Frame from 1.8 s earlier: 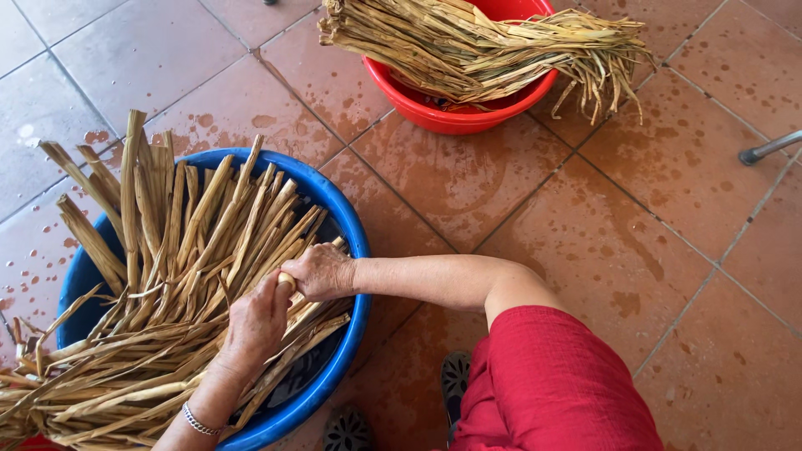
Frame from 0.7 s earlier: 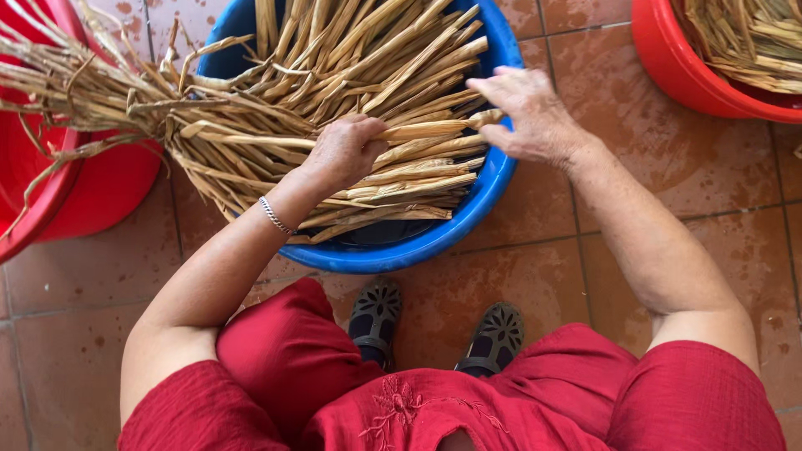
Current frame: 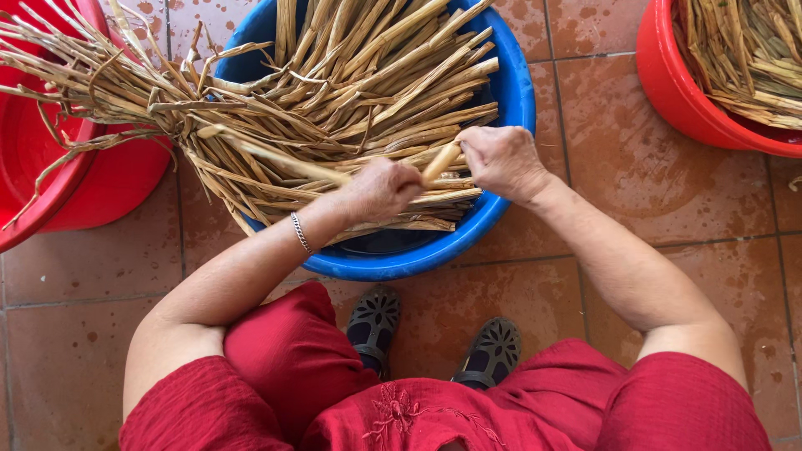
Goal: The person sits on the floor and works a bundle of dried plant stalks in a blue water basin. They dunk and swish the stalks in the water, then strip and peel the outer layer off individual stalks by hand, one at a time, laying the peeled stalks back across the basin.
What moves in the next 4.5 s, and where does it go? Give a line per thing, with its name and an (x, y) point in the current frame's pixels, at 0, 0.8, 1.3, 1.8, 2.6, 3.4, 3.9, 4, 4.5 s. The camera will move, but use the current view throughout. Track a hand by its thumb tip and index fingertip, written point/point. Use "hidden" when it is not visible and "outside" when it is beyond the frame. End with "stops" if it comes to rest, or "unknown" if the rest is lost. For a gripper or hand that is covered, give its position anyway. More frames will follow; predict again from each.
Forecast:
dried tan stalk: (429, 175) (417, 151) (415, 146) (419, 138) (416, 129) hidden hidden hidden hidden
dried tan stalk: hidden hidden hidden hidden hidden (440, 114) (434, 161) (427, 140) (428, 158)
left hand: (417, 183)/(414, 185) (397, 156)/(398, 157) (403, 151)/(400, 147) (419, 147)/(424, 123) (387, 144)/(382, 136) (411, 132)/(411, 118) (414, 172)/(410, 176) (414, 164)/(408, 165) (410, 167)/(408, 165)
right hand: (462, 143)/(459, 144) (446, 148)/(452, 154) (432, 141)/(433, 142) (429, 129)/(430, 132) (463, 119)/(463, 107) (489, 104)/(483, 95) (467, 138)/(472, 145) (459, 142)/(463, 146) (447, 151)/(451, 157)

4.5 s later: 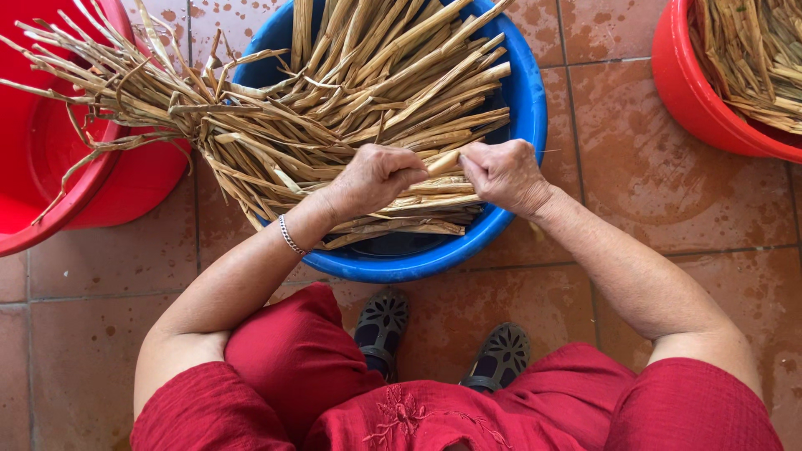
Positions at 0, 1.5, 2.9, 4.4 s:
dried tan stalk: (439, 164) (408, 143) hidden hidden
left hand: (421, 174)/(418, 171) (389, 145)/(392, 139) (410, 152)/(416, 142) (413, 151)/(410, 142)
right hand: (458, 158)/(463, 163) (432, 151)/(429, 138) (478, 197)/(468, 196) (453, 180)/(447, 178)

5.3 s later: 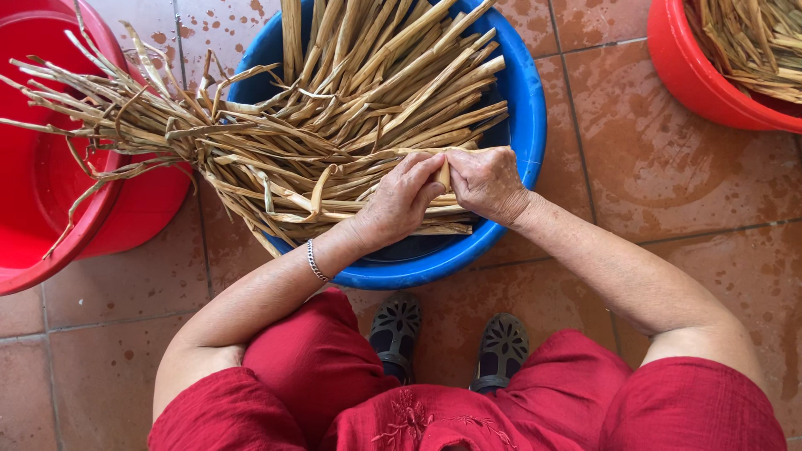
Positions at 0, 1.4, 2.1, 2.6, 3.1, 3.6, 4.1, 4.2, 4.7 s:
long bent tan stalk: (441, 173) (391, 135) (391, 135) (391, 135) (391, 135) (391, 135) (391, 135) (391, 135) (404, 144)
dried tan stalk: hidden (413, 147) (420, 144) (423, 161) (404, 155) (407, 171) (416, 178) (410, 182) (420, 166)
left hand: (440, 190)/(444, 157) (379, 153)/(389, 134) (399, 166)/(402, 167) (404, 167)/(401, 165) (386, 154)/(389, 153) (401, 181)/(414, 159) (416, 184)/(415, 168) (411, 183)/(411, 176) (357, 168)/(366, 159)
right hand: (447, 163)/(447, 165) (447, 156)/(435, 132) (452, 145)/(448, 139) (450, 155)/(449, 159) (427, 157)/(428, 157) (420, 166)/(425, 170) (419, 173)/(422, 175) (417, 180)/(420, 180) (476, 168)/(471, 163)

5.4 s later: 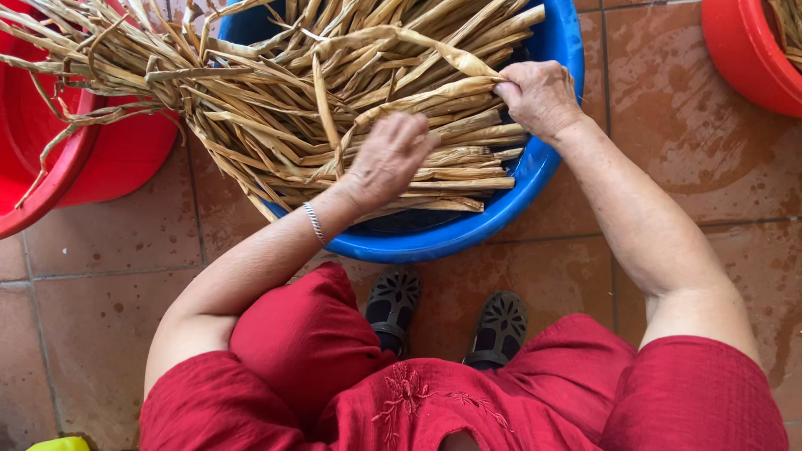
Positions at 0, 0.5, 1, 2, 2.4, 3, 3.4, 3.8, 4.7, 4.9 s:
dried tan stalk: hidden (444, 144) (460, 159) (452, 154) (447, 159) (440, 157) (434, 142) (425, 115) (441, 95) (441, 95)
left hand: (410, 154)/(422, 134) (415, 156)/(417, 147) (427, 152)/(425, 140) (427, 160)/(425, 149) (430, 167)/(429, 164) (438, 162)/(440, 141) (430, 142)/(425, 135) (378, 136)/(381, 123) (418, 152)/(411, 130) (424, 161)/(418, 129)
right hand: (497, 86)/(502, 84) (480, 134)/(474, 111) (491, 176)/(478, 182) (467, 148)/(475, 155) (459, 149)/(460, 150) (448, 149)/(453, 153) (440, 143)/(446, 146) (476, 105)/(476, 95) (471, 153)/(468, 141) (493, 139)/(490, 127)

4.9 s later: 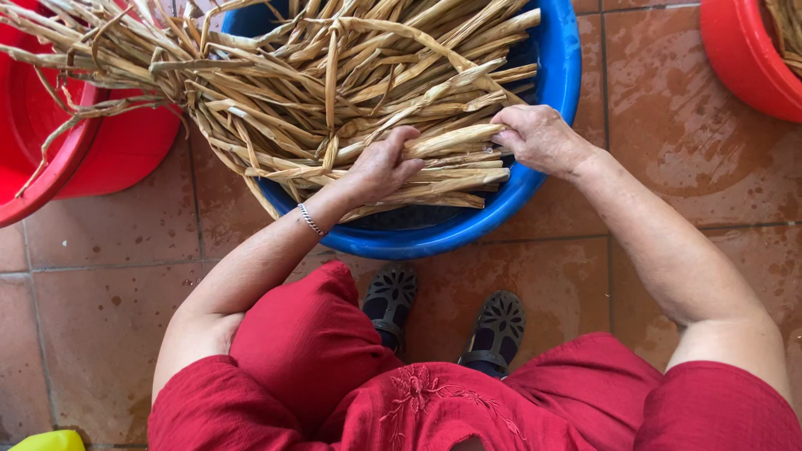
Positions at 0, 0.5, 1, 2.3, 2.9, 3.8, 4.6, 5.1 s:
dried tan stalk: (449, 139) (445, 128) (425, 132) (436, 147) (429, 150) (439, 118) hidden hidden
dried tan stalk: hidden hidden hidden hidden hidden hidden (402, 132) (391, 117)
left hand: (423, 160)/(417, 129) (409, 136)/(410, 132) (401, 125)/(395, 105) (416, 153)/(413, 148) (429, 169)/(429, 126) (384, 160)/(382, 132) (366, 119)/(374, 105) (374, 129)/(370, 120)
right hand: (492, 139)/(489, 128) (488, 138)/(487, 135) (456, 151)/(455, 146) (455, 144)/(455, 147) (438, 140)/(438, 138) (514, 92)/(516, 91) (431, 149)/(426, 146) (420, 131)/(415, 122)

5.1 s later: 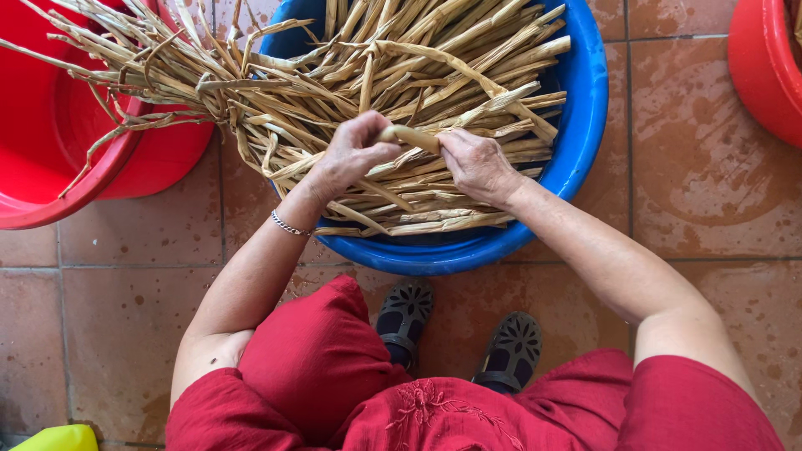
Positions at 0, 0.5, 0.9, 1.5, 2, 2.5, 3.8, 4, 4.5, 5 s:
bundle of dried plant stalks: (348, 105) (348, 105) (348, 105) (348, 105) (348, 105) (348, 105) (369, 120) (355, 110) stops
long bent tan stalk: (440, 55) (440, 55) (440, 55) (440, 55) (440, 55) (435, 62) (414, 91) (452, 52) (464, 55) (477, 59)
dried tan stalk: (416, 138) (431, 156) (424, 151) (418, 166) (433, 138) (456, 135) (433, 135) (435, 102) hidden hidden
left hand: (399, 148)/(395, 139) (407, 156)/(406, 156) (410, 163)/(410, 139) (414, 172)/(414, 155) (398, 167)/(388, 155) (426, 176)/(434, 106) (403, 146)/(402, 138) (405, 121)/(393, 104) (413, 190)/(412, 175) (425, 172)/(433, 141)
right hand: (444, 152)/(439, 143) (453, 150)/(457, 155) (439, 143)/(441, 145) (422, 164)/(424, 163) (473, 120)/(473, 110) (496, 115)/(489, 107) (461, 136)/(462, 127) (471, 108)/(486, 97) (488, 189)/(484, 175) (499, 189)/(485, 184)

